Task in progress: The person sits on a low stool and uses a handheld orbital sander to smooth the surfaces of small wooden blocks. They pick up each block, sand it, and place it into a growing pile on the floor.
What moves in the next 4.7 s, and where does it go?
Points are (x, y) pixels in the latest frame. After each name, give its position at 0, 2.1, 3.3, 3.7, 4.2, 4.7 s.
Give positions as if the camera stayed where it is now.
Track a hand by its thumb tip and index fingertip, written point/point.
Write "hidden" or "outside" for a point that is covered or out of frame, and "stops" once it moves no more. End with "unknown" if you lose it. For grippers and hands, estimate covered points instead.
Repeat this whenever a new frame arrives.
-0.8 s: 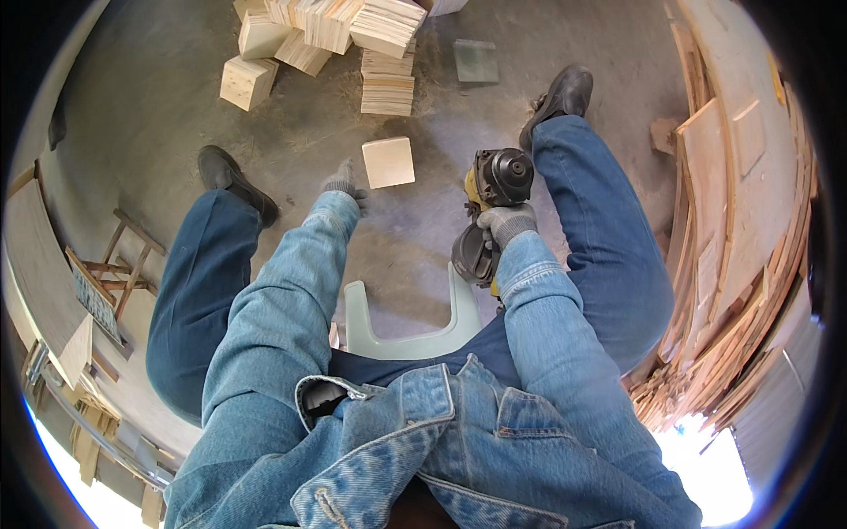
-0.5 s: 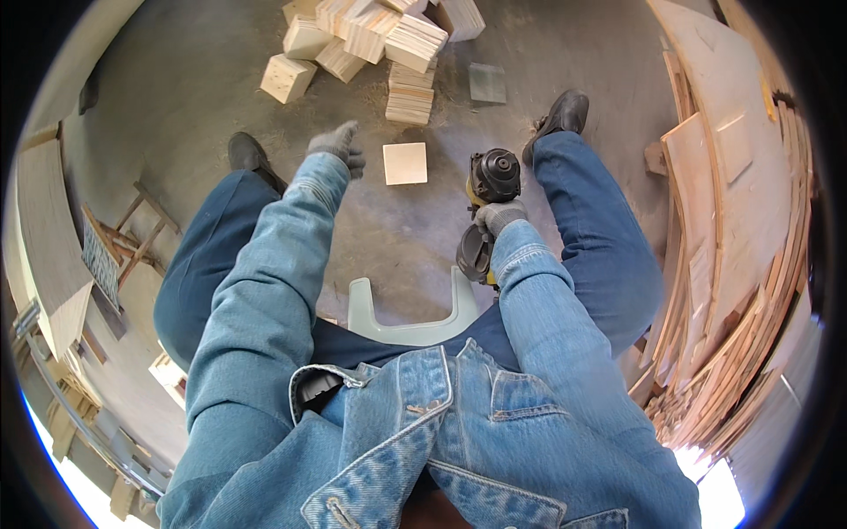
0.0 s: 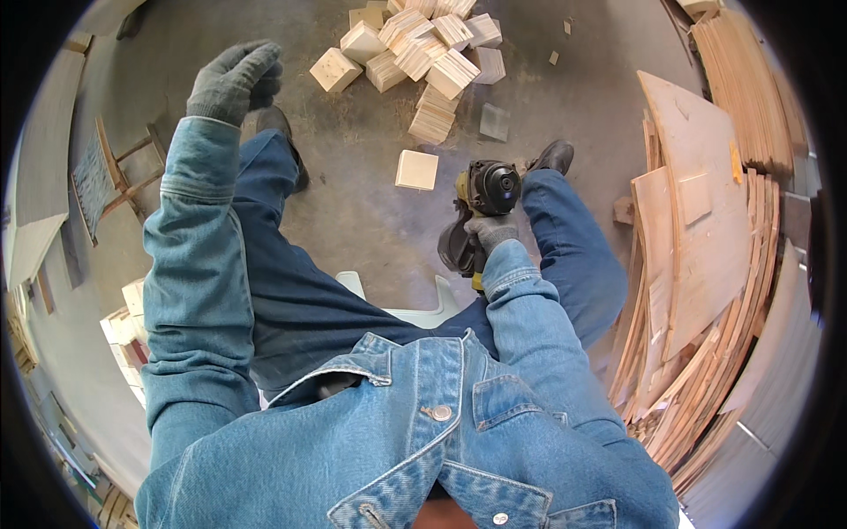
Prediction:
layered plywood block: (417, 169) (417, 169) (407, 177) (424, 127) (186, 61) (207, 333)
left hand: (276, 48)/(277, 42) (361, 177)/(364, 138) (396, 191)/(386, 169) (395, 132)/(403, 130) (145, 90)/(166, 61) (207, 353)/(199, 341)

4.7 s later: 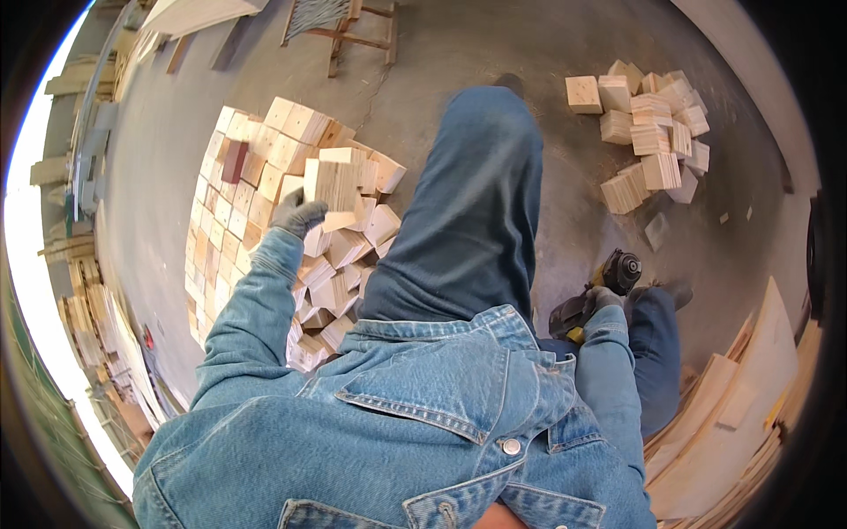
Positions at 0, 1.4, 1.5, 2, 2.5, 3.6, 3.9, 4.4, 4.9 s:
black and yellow power tool: (607, 287) (599, 276) (593, 277) (579, 274) (592, 283) (594, 279) (597, 283) (597, 282) (602, 277)
layered plywood block: (331, 190) (271, 257) (271, 257) (271, 257) hidden hidden hidden hidden hidden
left hand: (321, 203)/(316, 190) (355, 284)/(339, 258) (350, 273)/(337, 252) (348, 229)/(343, 214) (361, 203)/(355, 189) (542, 82)/(558, 61) (541, 84)/(554, 65) (550, 94)/(562, 78) (537, 88)/(549, 71)
right hand: (588, 290)/(590, 293) (578, 294)/(581, 293) (574, 292)/(578, 290) (563, 279)/(567, 271) (575, 292)/(579, 291) (581, 288)/(585, 291) (582, 290)/(585, 296) (581, 288)/(584, 294) (592, 288)/(591, 290)

